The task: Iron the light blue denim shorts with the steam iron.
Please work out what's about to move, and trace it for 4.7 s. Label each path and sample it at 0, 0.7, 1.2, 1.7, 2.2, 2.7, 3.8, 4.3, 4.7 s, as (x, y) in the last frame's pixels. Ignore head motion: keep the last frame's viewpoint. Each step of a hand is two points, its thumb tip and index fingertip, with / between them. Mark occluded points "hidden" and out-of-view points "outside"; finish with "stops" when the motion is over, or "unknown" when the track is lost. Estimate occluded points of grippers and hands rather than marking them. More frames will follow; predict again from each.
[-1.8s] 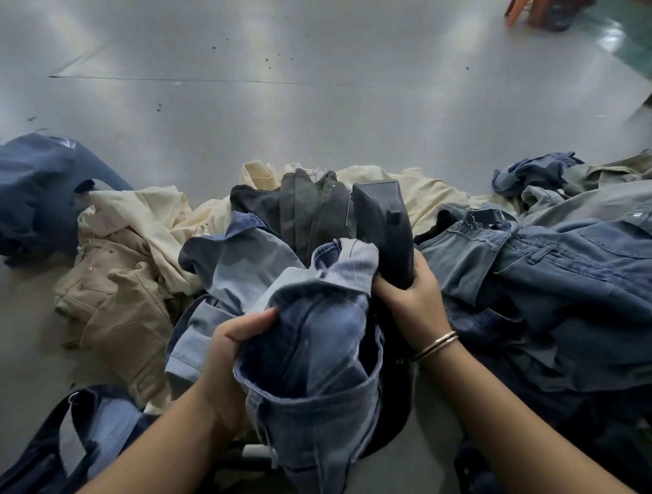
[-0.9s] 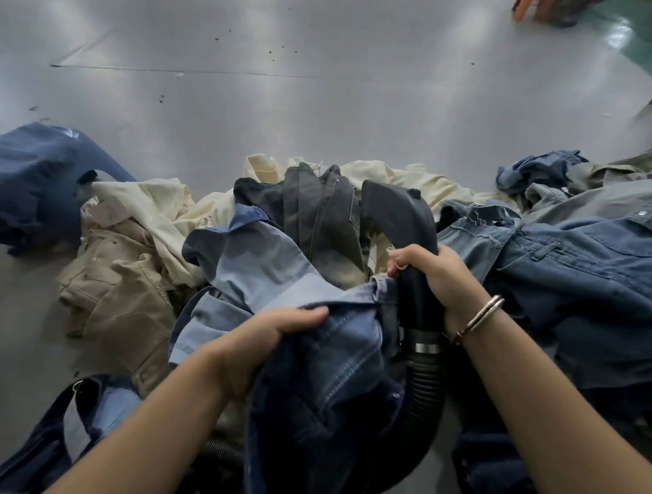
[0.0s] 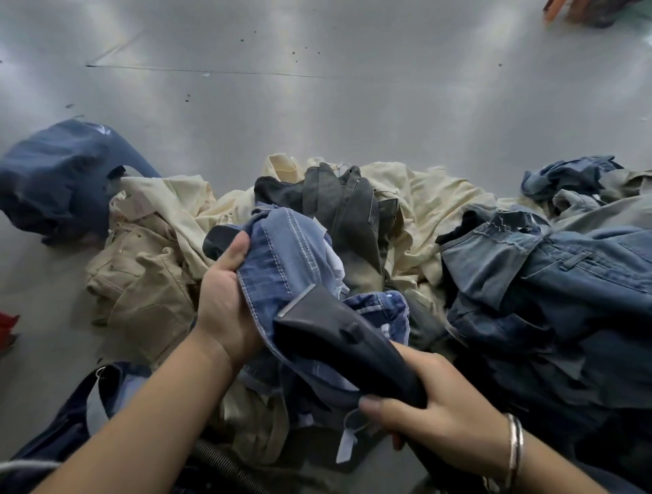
black steam iron with hose: (344, 341) (443, 246) (399, 318) (372, 282) (473, 180) (492, 184) (478, 214) (451, 255) (429, 290)
light blue denim shorts: (301, 295) (305, 324) (284, 319) (301, 354) (340, 287) (330, 278) (327, 314) (316, 326) (307, 336)
left hand: (253, 236)/(303, 236) (263, 252)/(283, 253) (336, 330)/(347, 319) (342, 310)/(342, 321) (338, 183)/(363, 204) (253, 179)/(301, 197) (294, 285)/(327, 270) unknown
right hand: (354, 402)/(344, 363) (407, 292)/(425, 281) (384, 351)/(390, 344) (358, 341)/(357, 305) (433, 250)/(428, 213) (455, 255)/(464, 231) (448, 279)/(442, 264) unknown

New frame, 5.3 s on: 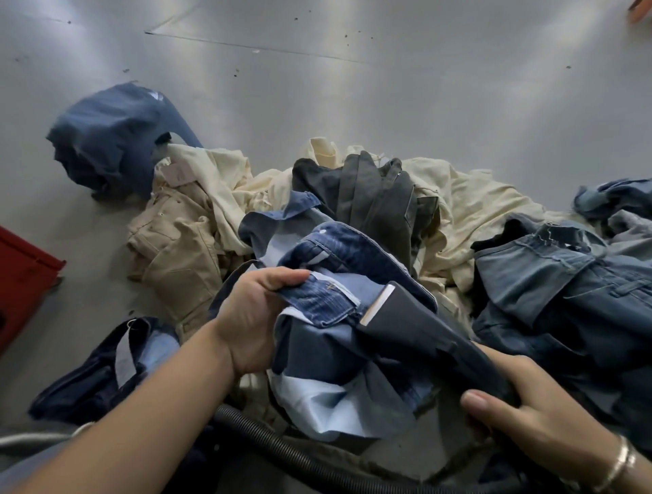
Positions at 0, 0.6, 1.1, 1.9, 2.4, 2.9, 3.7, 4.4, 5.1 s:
black steam iron with hose: (433, 341) (459, 334) (409, 338) (441, 340) (407, 328) (472, 236) (477, 224) (571, 191) (414, 297)
light blue denim shorts: (326, 331) (326, 328) (326, 335) (323, 316) (327, 320) (340, 297) (350, 329) (394, 337) (340, 283)
left hand: (321, 283)/(361, 294) (294, 266)/(345, 279) (305, 272)/(352, 286) (281, 255)/(326, 266) (301, 263)/(343, 275) (283, 254)/(311, 258) (361, 275)/(363, 292) (405, 324)/(414, 359) (319, 234)/(367, 241)
right hand: (450, 396)/(424, 351) (492, 392)/(464, 370) (428, 397)/(403, 352) (469, 403)/(445, 371) (422, 381)/(397, 345) (438, 302)/(448, 271) (433, 280)/(458, 263) (505, 249)/(529, 236) (387, 358)/(408, 322)

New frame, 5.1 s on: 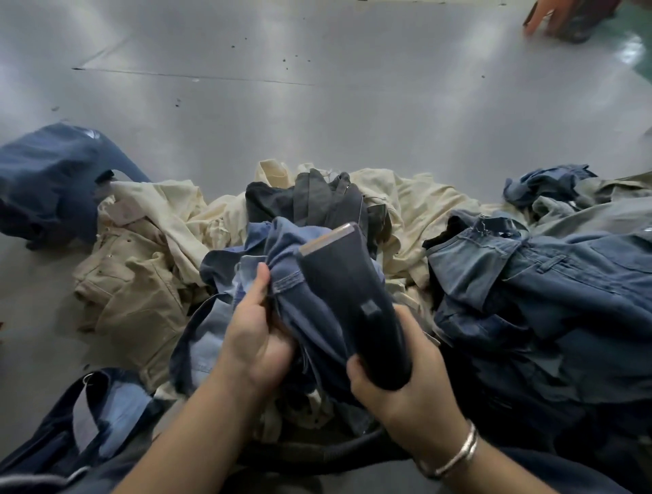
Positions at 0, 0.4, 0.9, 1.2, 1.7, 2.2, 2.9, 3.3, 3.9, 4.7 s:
black steam iron with hose: (359, 304) (415, 263) (370, 313) (408, 280) (348, 326) (388, 280) (382, 317) (414, 301) (400, 276) (384, 327)
light blue denim shorts: (295, 300) (292, 294) (298, 294) (310, 314) (291, 336) (296, 333) (292, 327) (304, 339) (316, 357) (302, 339)
left hand: (270, 257)/(315, 258) (254, 263)/(281, 248) (297, 285)/(321, 267) (282, 289)/(306, 269) (263, 263)/(296, 269) (268, 267)/(310, 284) (337, 346)/(341, 310) (352, 388)/(371, 363) (345, 340)/(358, 340) (331, 361)/(338, 333)
right hand: (343, 364)/(356, 327) (401, 341)/(409, 339) (364, 337)/(372, 376) (412, 292)/(402, 336) (341, 375)/(359, 364) (395, 352)/(396, 344) (390, 358)/(392, 393) (404, 308)/(406, 346) (381, 323)/(387, 300) (389, 392)/(398, 387)

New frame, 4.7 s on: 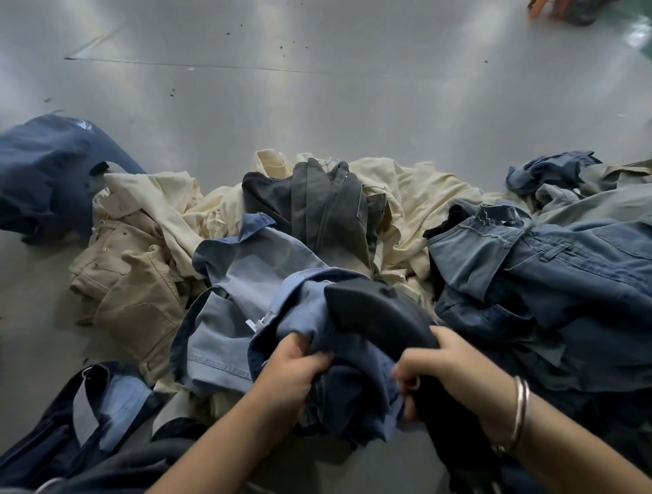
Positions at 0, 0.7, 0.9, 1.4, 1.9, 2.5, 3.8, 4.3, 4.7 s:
black steam iron with hose: (385, 318) (389, 256) (426, 229) (382, 246) (453, 210) (347, 319) (430, 267) (389, 278) (361, 302)
light blue denim shorts: (301, 331) (310, 339) (302, 330) (299, 359) (309, 323) (286, 293) (310, 352) (270, 305) (261, 310)
left hand: (330, 352)/(338, 325) (289, 336)/(306, 315) (236, 310)/(249, 286) (332, 330)/(349, 314) (266, 236)/(307, 249) (251, 229)/(303, 230) (304, 330)/(325, 328) (280, 319)/(267, 306) (249, 335)/(231, 328)
right hand: (390, 385)/(399, 379) (383, 304)/(383, 283) (403, 278)/(410, 267) (395, 340)/(376, 307) (425, 258)/(435, 263) (352, 377)/(346, 356) (409, 254)/(419, 301) (367, 298)/(380, 309) (342, 326)/(356, 326)

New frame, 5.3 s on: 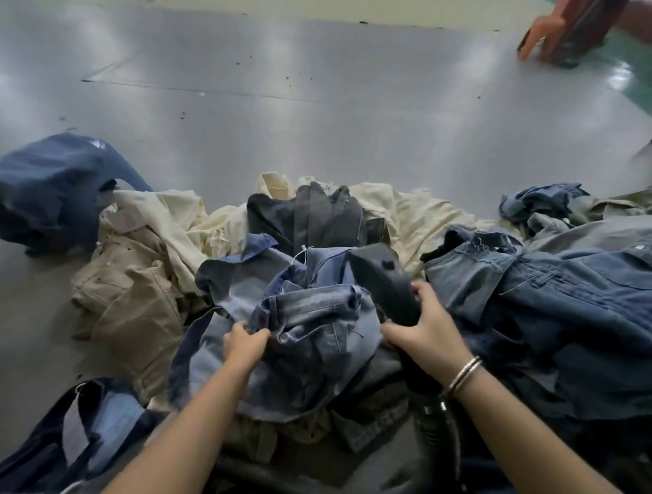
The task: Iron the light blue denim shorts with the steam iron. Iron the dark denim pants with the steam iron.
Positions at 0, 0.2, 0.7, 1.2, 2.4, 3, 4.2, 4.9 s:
black steam iron with hose: (387, 280) (366, 292) (330, 275) (374, 246) (306, 290) (538, 74) (383, 286) (393, 301)
light blue denim shorts: (290, 331) (289, 332) (289, 327) (287, 324) (250, 330) (443, 190) (585, 250) (585, 250)
dark denim pants: (328, 219) (328, 219) (328, 219) (328, 219) (328, 219) (328, 219) (332, 297) (332, 290)
left hand: (265, 333)/(253, 331) (241, 324)/(258, 332) (282, 314)/(308, 346) (209, 295)/(209, 290) (284, 345)/(259, 328) (449, 155)/(487, 155) (342, 371)/(344, 354) (342, 313)/(345, 291)
right hand: (379, 326)/(393, 292) (360, 332)/(371, 293) (335, 313)/(331, 280) (364, 290)/(369, 260) (307, 330)/(309, 289) (474, 163)/(539, 124) (376, 325)/(379, 298) (385, 337)/(389, 308)

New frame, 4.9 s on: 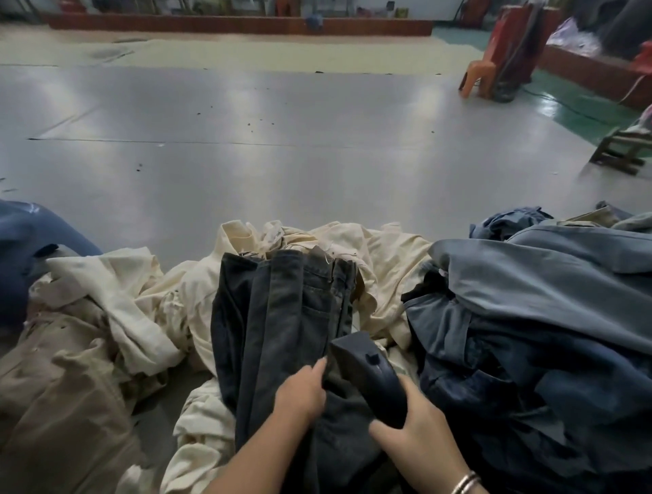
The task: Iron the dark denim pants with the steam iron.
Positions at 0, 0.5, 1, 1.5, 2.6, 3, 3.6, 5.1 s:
black steam iron with hose: (372, 375) (412, 378) (413, 362) (400, 392) (423, 393) (405, 395) (377, 404) (357, 350)
dark denim pants: (306, 351) (314, 431) (321, 427) (266, 427) (308, 448) (294, 447) (299, 450) (306, 422)
left hand: (318, 382)/(320, 352) (318, 489)/(300, 461) (313, 376)/(313, 385) (182, 404)/(176, 370) (320, 427)/(322, 423) (272, 416)/(262, 424) (303, 438)/(267, 421) (331, 466)/(344, 466)
right hand: (367, 424)/(368, 384) (401, 423)/(416, 378) (404, 409)/(409, 377) (394, 443)/(396, 401) (411, 435)/(418, 412) (397, 436)/(403, 410) (361, 460)/(370, 446) (342, 433)/(354, 406)

